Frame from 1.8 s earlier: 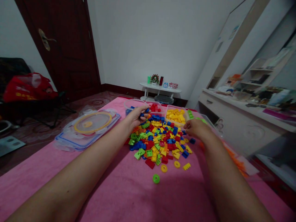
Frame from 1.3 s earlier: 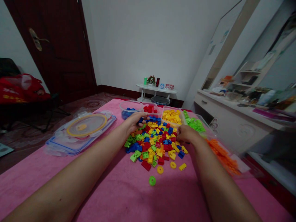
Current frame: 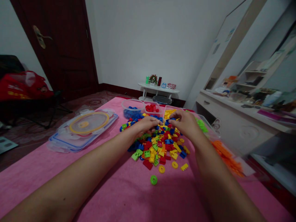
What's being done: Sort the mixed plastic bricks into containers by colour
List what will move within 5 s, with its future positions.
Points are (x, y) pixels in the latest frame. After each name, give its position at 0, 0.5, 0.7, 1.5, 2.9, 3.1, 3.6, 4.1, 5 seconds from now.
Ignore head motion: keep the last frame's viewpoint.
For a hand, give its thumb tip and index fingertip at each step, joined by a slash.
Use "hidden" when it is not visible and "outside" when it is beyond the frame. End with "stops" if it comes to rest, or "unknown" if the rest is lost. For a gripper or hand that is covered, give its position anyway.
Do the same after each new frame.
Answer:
left hand: (161, 122)/(162, 126) (157, 117)/(158, 119) unknown
right hand: (171, 121)/(170, 119) (163, 115)/(161, 113) (168, 113)/(165, 113) (168, 136)/(162, 132) (161, 125)/(160, 125) (159, 146)/(159, 142) (166, 154)/(162, 148) (160, 150)/(160, 146) (123, 191)/(127, 187)

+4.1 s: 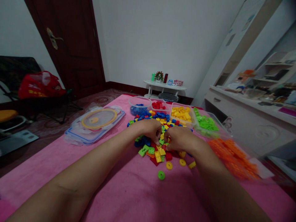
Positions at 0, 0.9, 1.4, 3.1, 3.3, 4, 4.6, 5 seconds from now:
handful of red bricks: hidden hidden hidden (154, 108) (153, 114) (164, 123) hidden hidden
left hand: (158, 145)/(157, 141) (159, 144)/(156, 141) (155, 139)/(155, 139) (160, 102)/(159, 106) (161, 104)/(161, 109) (169, 115)/(170, 119) (168, 98)/(168, 95) (173, 132)/(176, 132)
right hand: (168, 147)/(168, 143) (133, 184)/(136, 180) (148, 166)/(149, 170) (182, 134)/(181, 133) (179, 147)/(178, 140) (171, 114)/(172, 112) (185, 113)/(183, 113) (183, 131)/(179, 126)

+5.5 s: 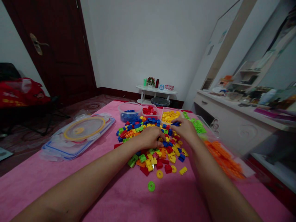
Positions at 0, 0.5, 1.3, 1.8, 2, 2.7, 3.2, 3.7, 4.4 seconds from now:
handful of blue bricks: hidden (153, 126) (150, 125) (148, 124) (147, 124) (149, 123) hidden hidden hidden
left hand: (163, 144)/(165, 140) (157, 119)/(160, 122) (153, 139)/(152, 137) (160, 125)/(157, 127) (156, 119)/(155, 121) (154, 114)/(156, 116) (143, 107)/(142, 106) (139, 134)/(146, 130) (151, 125)/(152, 121)
right hand: (173, 126)/(171, 123) (161, 121)/(159, 117) (171, 132)/(170, 126) (163, 136)/(160, 132) (163, 136)/(163, 135) (159, 118)/(159, 116) (159, 121)/(158, 121) (155, 137)/(152, 131) (159, 134)/(158, 131)

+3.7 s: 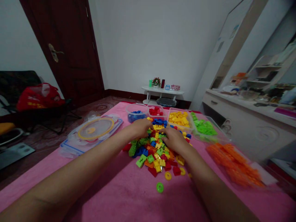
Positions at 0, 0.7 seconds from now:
left hand: (147, 135)/(153, 131) (158, 126)/(159, 123)

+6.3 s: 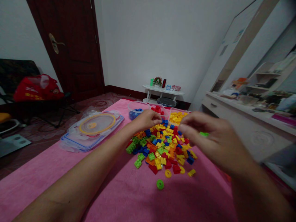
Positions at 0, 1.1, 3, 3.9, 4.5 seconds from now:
left hand: (161, 122)/(162, 123) (173, 119)/(176, 118) (151, 91)/(154, 93) (147, 143)/(148, 141) (157, 117)/(157, 113)
right hand: (178, 131)/(177, 130) (176, 122)/(174, 117) unknown

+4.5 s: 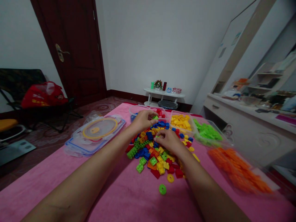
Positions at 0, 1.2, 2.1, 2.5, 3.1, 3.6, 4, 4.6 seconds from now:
handful of green bricks: (155, 118) (208, 120) hidden hidden hidden hidden hidden hidden
handful of red bricks: hidden hidden hidden hidden hidden (156, 135) (159, 134) (167, 133)
left hand: (158, 121)/(158, 117) (165, 127)/(168, 121) (155, 140)/(156, 137) (150, 139)/(154, 138) (151, 140)/(155, 140) (154, 142)/(155, 138) (146, 151)/(153, 146) (166, 124)/(170, 130)
right hand: (156, 138)/(157, 138) (209, 115)/(209, 114) (176, 137)/(178, 138) (176, 145)/(178, 145) (176, 137)/(181, 140) (183, 152)/(181, 149) (181, 158)/(181, 156) (168, 128)/(167, 124)

